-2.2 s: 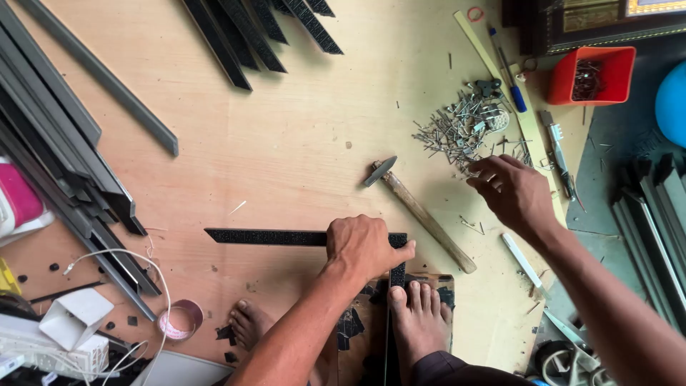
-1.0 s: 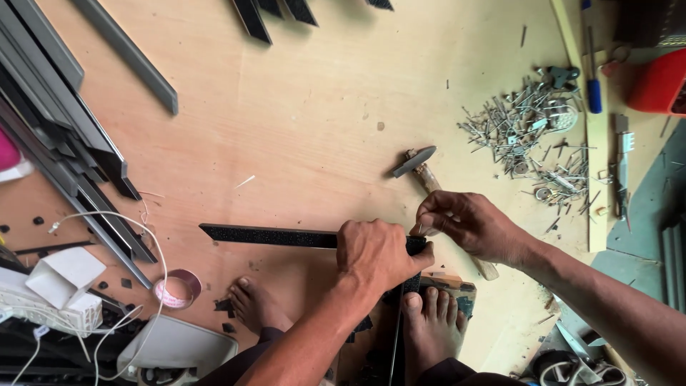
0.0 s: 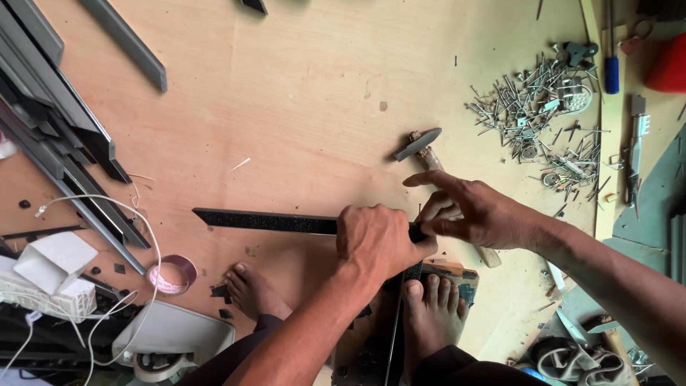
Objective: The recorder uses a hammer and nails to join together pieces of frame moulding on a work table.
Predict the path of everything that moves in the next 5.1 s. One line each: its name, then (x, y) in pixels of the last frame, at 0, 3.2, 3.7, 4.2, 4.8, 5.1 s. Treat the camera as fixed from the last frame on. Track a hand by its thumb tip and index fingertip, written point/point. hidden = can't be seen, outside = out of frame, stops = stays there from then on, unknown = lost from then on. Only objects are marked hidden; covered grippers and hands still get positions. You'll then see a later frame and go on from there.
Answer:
wooden-handled hammer: (439, 177) (482, 169) hidden hidden hidden hidden
short black moulding strip: (309, 225) (315, 208) outside outside stops
long black moulding strip: (401, 322) hidden (315, 103) outside stops
long black moulding strip with grey back: (126, 43) (126, 43) (126, 43) outside (499, 195) (627, 118)
left hand: (440, 246)/(388, 246) (422, 211)/(405, 216) outside (149, 15)/(109, 17) (479, 238)/(472, 226) (457, 288)/(450, 264)
right hand: (428, 231)/(401, 181) (507, 200)/(510, 175) unknown

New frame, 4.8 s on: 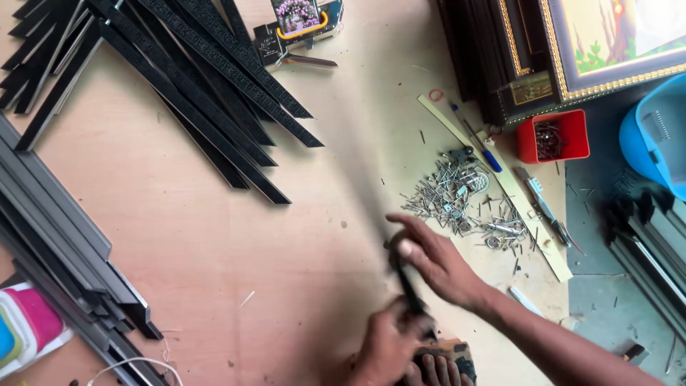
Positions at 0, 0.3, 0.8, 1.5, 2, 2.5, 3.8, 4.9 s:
long black moulding strip with grey back: (405, 281) (455, 219) (421, 337) (420, 374) stops
left hand: (418, 315)/(413, 305) (413, 366)/(405, 345) (374, 283)/(371, 280) (371, 285)/(365, 281) (358, 292)/(353, 284) (359, 294)/(356, 286) (348, 274)/(350, 300) (531, 301)/(553, 263)
right hand: (402, 246)/(392, 222) (439, 215)/(417, 220) (410, 267)/(394, 265) (420, 373)/(421, 348) (419, 379)/(420, 356) (421, 380)/(422, 357) (615, 262)/(639, 244) (592, 300)/(581, 263)

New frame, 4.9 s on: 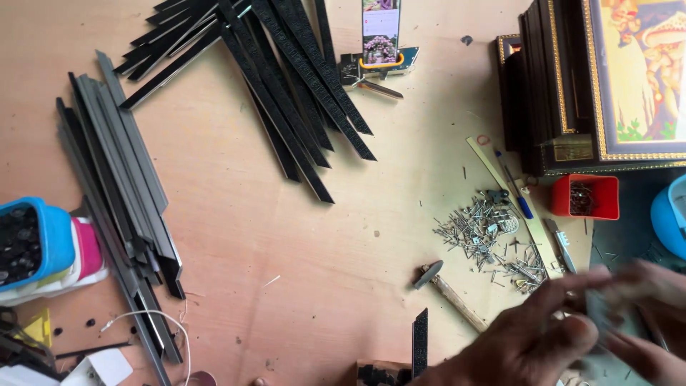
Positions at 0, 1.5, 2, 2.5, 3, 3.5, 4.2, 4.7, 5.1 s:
long black moulding strip with grey back: (419, 348) (409, 377) (409, 377) (413, 374) (420, 367) (424, 367) (420, 371) (403, 373) (397, 365)
short black moulding strip: (598, 322) (324, 313) (323, 316) (327, 315) (332, 316) (331, 317) (330, 320) (326, 322) (323, 325)
small metal nail: hidden hidden hidden hidden hidden hidden (544, 304) (438, 268) (408, 309)
left hand: (541, 293)/(565, 275) (407, 323)/(404, 313) (408, 329)/(404, 315) (414, 359)/(386, 329) (430, 325)/(391, 333) stops
right hand: (600, 332)/(594, 297) (415, 337)/(415, 324) (419, 312)/(415, 321) (420, 314)/(420, 321) (474, 289)/(467, 285) (513, 302)/(525, 301) (551, 296)/(552, 294) (446, 274)/(440, 267) (408, 303)/(410, 307)

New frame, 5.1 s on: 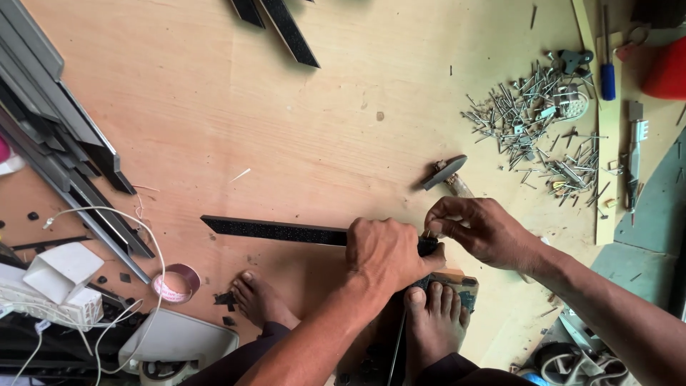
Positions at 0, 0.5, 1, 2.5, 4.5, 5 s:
wooden-handled hammer: (463, 193) (463, 193) (472, 210) (497, 219) (450, 263) (450, 263)
long black moulding strip with grey back: (407, 320) (402, 321) (403, 319) (399, 321) (290, 90) outside
short black moulding strip: (316, 235) (316, 236) (313, 232) (308, 229) outside outside
left hand: (448, 254)/(396, 254) (446, 255)/(398, 253) (437, 242)/(395, 250) (445, 258)/(396, 256) outside (116, 116)/(55, 103)
right hand: (430, 225)/(430, 226) (432, 226)/(430, 223) (473, 237)/(483, 202) (413, 299)/(422, 282) unknown

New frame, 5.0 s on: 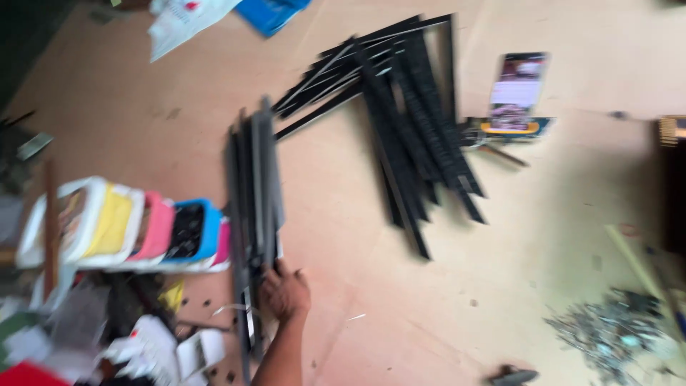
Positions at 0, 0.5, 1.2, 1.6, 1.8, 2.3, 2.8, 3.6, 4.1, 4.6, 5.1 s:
long grey moulding strip: (268, 198) (299, 212) (337, 215) stops
short black moulding strip: hidden hidden hidden outside outside (471, 281) (424, 343) outside outside stops
left hand: (299, 273)/(274, 259) (333, 275)/(338, 284) (504, 364)/(503, 344) outside/(544, 383) outside (477, 266)/(469, 296) (505, 340)/(487, 343) outside outside outside outside

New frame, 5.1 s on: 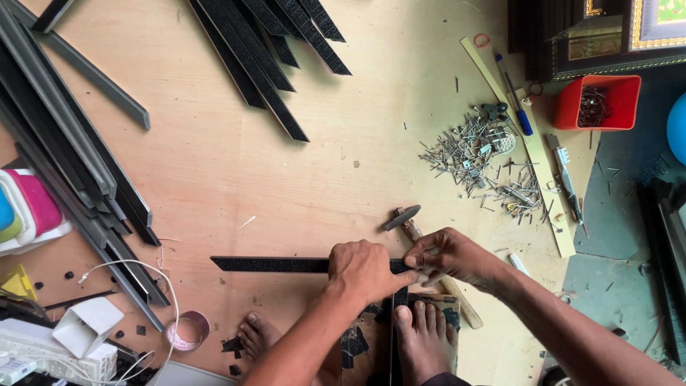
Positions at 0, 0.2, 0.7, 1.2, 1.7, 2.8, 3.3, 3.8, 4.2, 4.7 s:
long black moulding strip: (399, 322) (400, 317) (400, 318) (400, 318) (398, 316) (400, 320) (401, 321) (403, 324) (390, 327) (388, 334)
left hand: (420, 283)/(373, 281) (417, 270)/(375, 278) (417, 269)/(376, 275) (417, 270)/(374, 282) (415, 271)/(373, 282) (416, 271)/(375, 283) (417, 268)/(376, 286) (418, 270)/(379, 284) (406, 269)/(369, 285) (406, 270)/(368, 284)
right hand: (415, 259)/(409, 262) (404, 307)/(415, 293) (401, 322)/(407, 303) (397, 318)/(413, 302) (395, 322)/(406, 302) (471, 178)/(463, 171) (403, 335)/(402, 314) (499, 219)/(502, 209) (477, 200)/(483, 196) (485, 201)/(482, 193)

